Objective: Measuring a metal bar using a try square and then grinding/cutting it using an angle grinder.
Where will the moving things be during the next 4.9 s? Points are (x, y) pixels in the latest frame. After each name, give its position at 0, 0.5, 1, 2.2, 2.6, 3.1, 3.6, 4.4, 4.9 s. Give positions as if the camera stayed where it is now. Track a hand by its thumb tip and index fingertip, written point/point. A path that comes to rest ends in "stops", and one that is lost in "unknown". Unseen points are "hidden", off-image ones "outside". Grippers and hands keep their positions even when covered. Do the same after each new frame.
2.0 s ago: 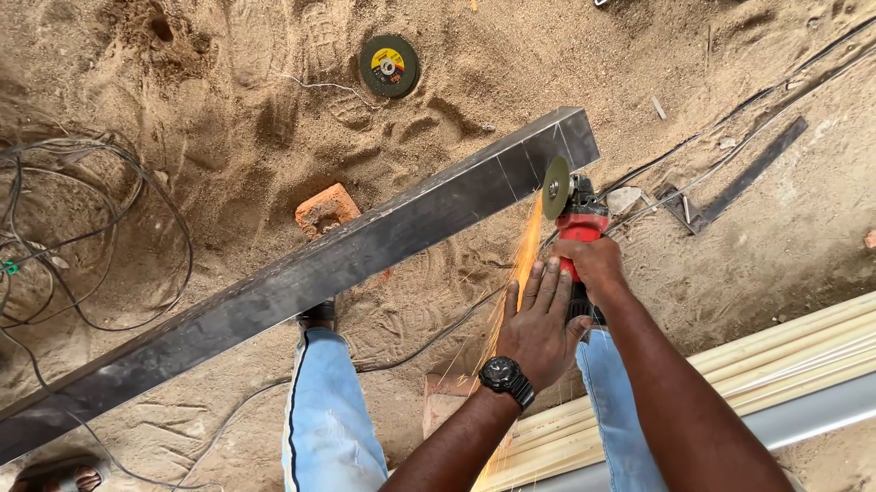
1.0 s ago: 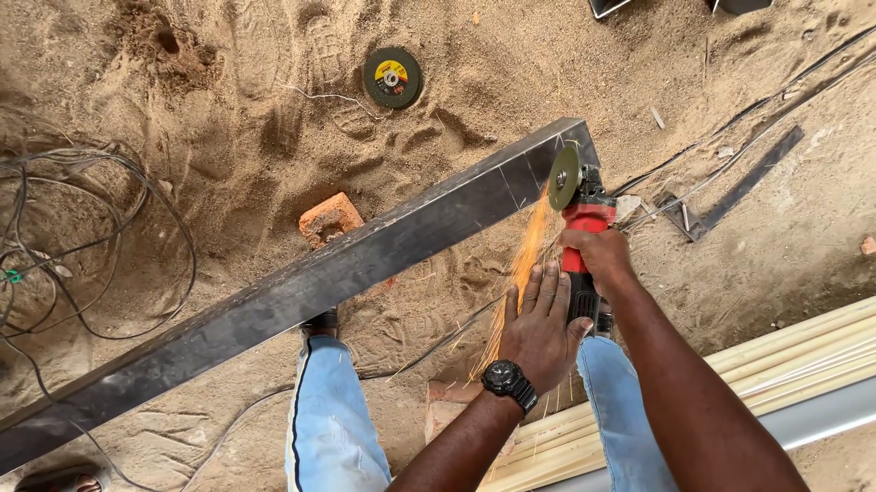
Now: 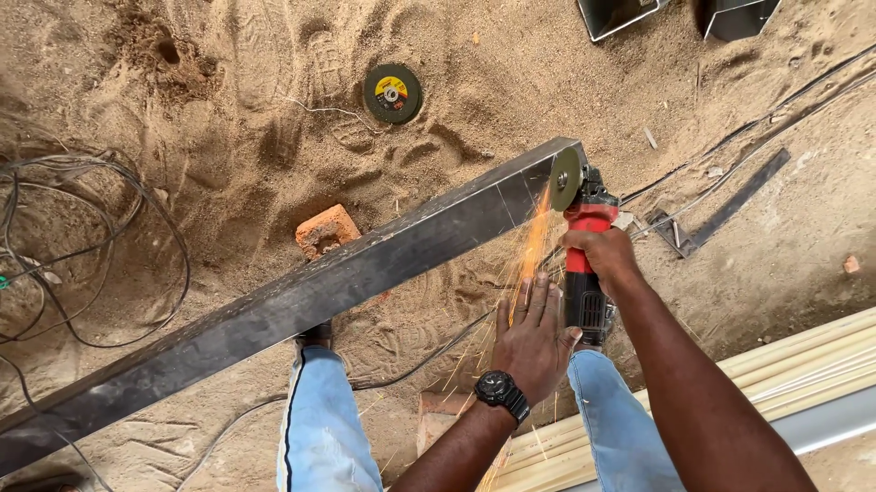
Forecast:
red and black angle grinder: (587, 241) (590, 235) (590, 234) (588, 244) (574, 272) (573, 273) (573, 268) (574, 254) (574, 267)
left hand: (576, 328)/(551, 285) (575, 328)/(549, 285) (575, 328)/(548, 286) (576, 327)/(537, 291) (587, 336)/(546, 298) (593, 342)/(552, 303) (591, 339)/(556, 305) (581, 331)/(553, 298) (586, 340)/(555, 310)
right hand: (565, 243)/(574, 240) (567, 238)/(577, 237) (569, 237)/(580, 233) (564, 253)/(581, 249) (553, 283)/(564, 282) (553, 282)/(560, 279) (554, 279)/(563, 278) (554, 265)/(563, 265) (554, 278)/(563, 277)

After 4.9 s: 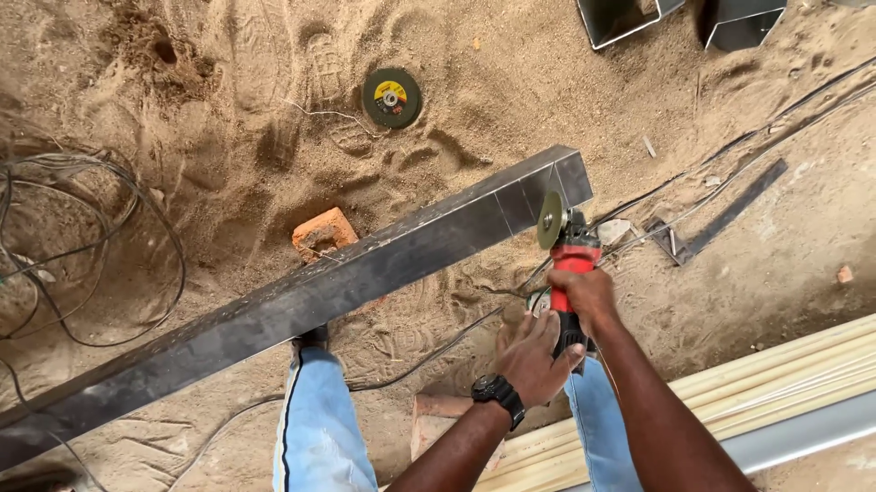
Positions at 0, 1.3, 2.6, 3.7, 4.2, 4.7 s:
red and black angle grinder: (572, 271) (573, 268) (582, 244) (575, 263) (583, 306) (578, 297)
left hand: (581, 344)/(551, 312) (583, 341)/(551, 311) (585, 334)/(551, 298) (586, 341)/(563, 344) (583, 336)/(573, 333) (584, 322)/(567, 296)
right hand: (552, 281)/(560, 280) (554, 273)/(563, 275) (559, 249)/(571, 249) (558, 274)/(575, 271) (567, 319)/(578, 303) (562, 307)/(574, 293)

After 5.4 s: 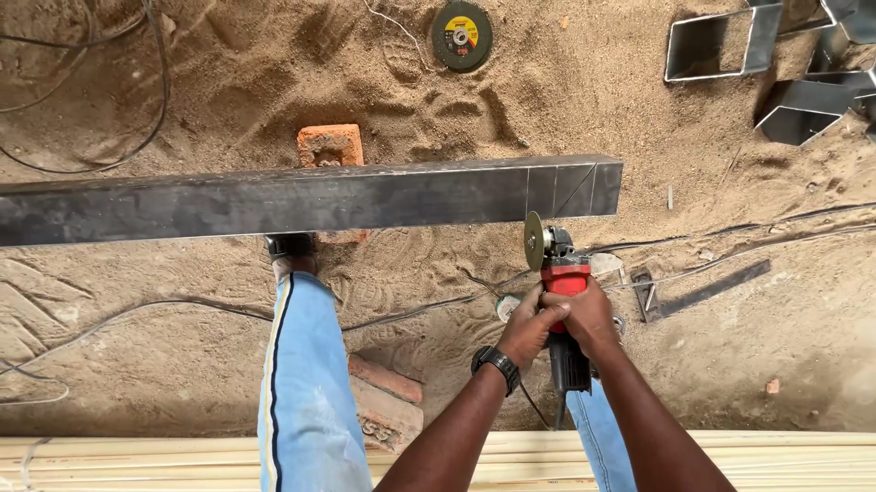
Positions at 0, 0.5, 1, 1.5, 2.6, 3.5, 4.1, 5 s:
red and black angle grinder: (565, 292) (566, 292) (566, 283) (569, 278) (570, 262) (579, 252) (583, 243) (584, 223)
left hand: (565, 308)/(549, 281) (566, 307)/(550, 279) (565, 297)/(549, 272) (569, 288)/(558, 272) (545, 296)/(522, 279) (561, 339)/(530, 318) (560, 348)/(527, 346) (555, 352)/(520, 347)
right hand: (546, 302)/(568, 288) (547, 300)/(570, 289) (546, 290)/(568, 279) (549, 287)/(566, 282) (548, 274)/(561, 269) (554, 264)/(571, 261) (560, 256)/(574, 253) (558, 233)/(577, 229)

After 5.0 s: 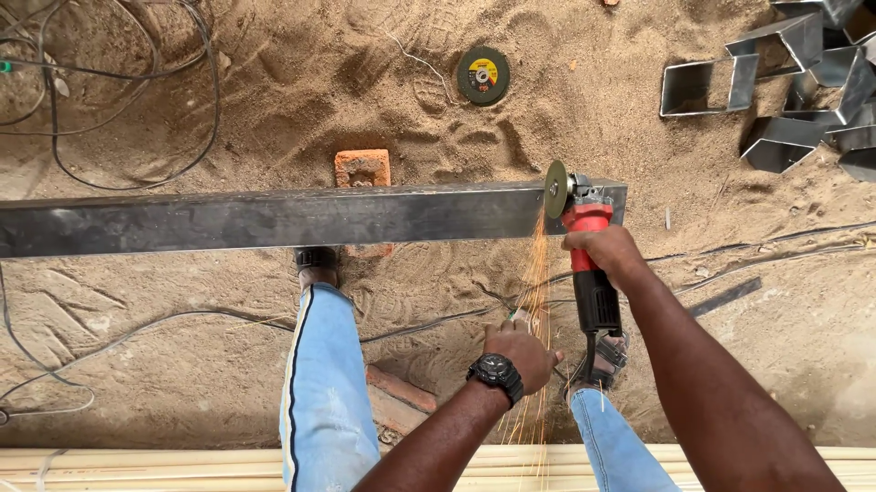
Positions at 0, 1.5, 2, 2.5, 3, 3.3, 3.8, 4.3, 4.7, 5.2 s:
red and black angle grinder: (589, 239) (580, 283) (577, 281) (578, 277) (577, 273) (575, 272) (576, 269) (575, 269) (572, 267) (577, 246)
left hand: (563, 356)/(529, 353) (568, 355)/(532, 336) (568, 356)/(534, 343) (567, 358)/(532, 343) (566, 359)/(533, 336) (567, 360)/(532, 343) (567, 361)/(531, 351) (566, 363)/(532, 349) (564, 365)/(532, 345) (558, 372)/(527, 354)
right hand: (564, 247)/(582, 244) (558, 292)/(572, 287) (556, 289)/(571, 282) (555, 286)/(574, 279) (556, 284)/(568, 279) (554, 282)/(571, 277) (555, 280)/(571, 274) (554, 278)/(572, 275) (553, 278)/(570, 275) (554, 257)/(568, 255)

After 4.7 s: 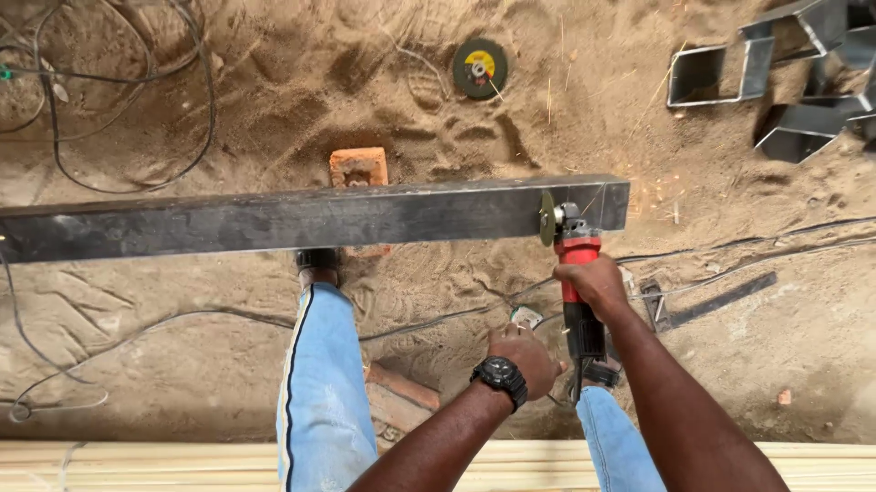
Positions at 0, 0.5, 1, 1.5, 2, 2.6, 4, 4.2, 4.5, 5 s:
red and black angle grinder: (578, 265) (582, 243) (586, 251) (598, 340) (603, 384) (621, 336) (815, 464) outside outside outside
long square steel tube: (316, 219) (316, 219) (316, 219) (316, 219) (316, 219) (340, 203) hidden (487, 174) (497, 190) (510, 176)
left hand: (568, 366)/(537, 345) (562, 372)/(532, 354) (567, 370)/(535, 348) (590, 440)/(597, 395) (586, 477)/(592, 464) (468, 149)/(434, 118) unknown
right hand: (558, 276)/(576, 273) (558, 255)/(574, 252) (564, 260)/(583, 255) (583, 333)/(582, 334) (581, 373)/(579, 375) (610, 328)/(606, 322) (816, 453)/(764, 422) outside outside outside/(666, 489)

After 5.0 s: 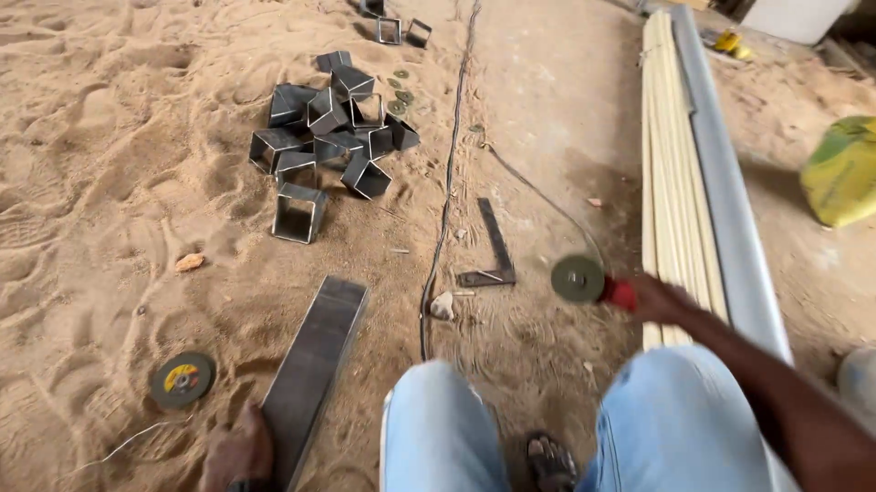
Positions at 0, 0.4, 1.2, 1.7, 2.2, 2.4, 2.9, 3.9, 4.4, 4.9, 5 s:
red and black angle grinder: (616, 291) (596, 309) (600, 305) (596, 289) (592, 291) (592, 291) (592, 291) (592, 291) (592, 291) (592, 291) hidden
long square steel tube: (308, 383) (290, 380) outside outside outside outside outside (224, 411) (240, 403) outside outside
dark metal try square: (500, 254) (500, 254) (500, 254) (500, 254) (500, 254) (500, 254) (500, 254) (500, 254) (511, 203) (501, 212) (502, 210)
left hand: (250, 396)/(220, 421) (242, 382)/(217, 418) (254, 376)/(218, 402) (334, 421)/(250, 372) (328, 437)/(265, 398) (313, 421)/(264, 391) (279, 397)/(239, 386) (284, 402)/(194, 375) (281, 424)/(183, 402) (310, 408)/(229, 384) (308, 403)/(228, 378)
right hand: (627, 311)/(619, 284) (597, 332)/(602, 302) (591, 314)/(590, 299) (557, 324)/(575, 305) (564, 292)/(567, 283) (578, 298)/(580, 288) (592, 295)/(584, 286) (533, 238)/(528, 236) (501, 236)/(503, 237) (510, 236)/(503, 225) (505, 249)/(496, 224)

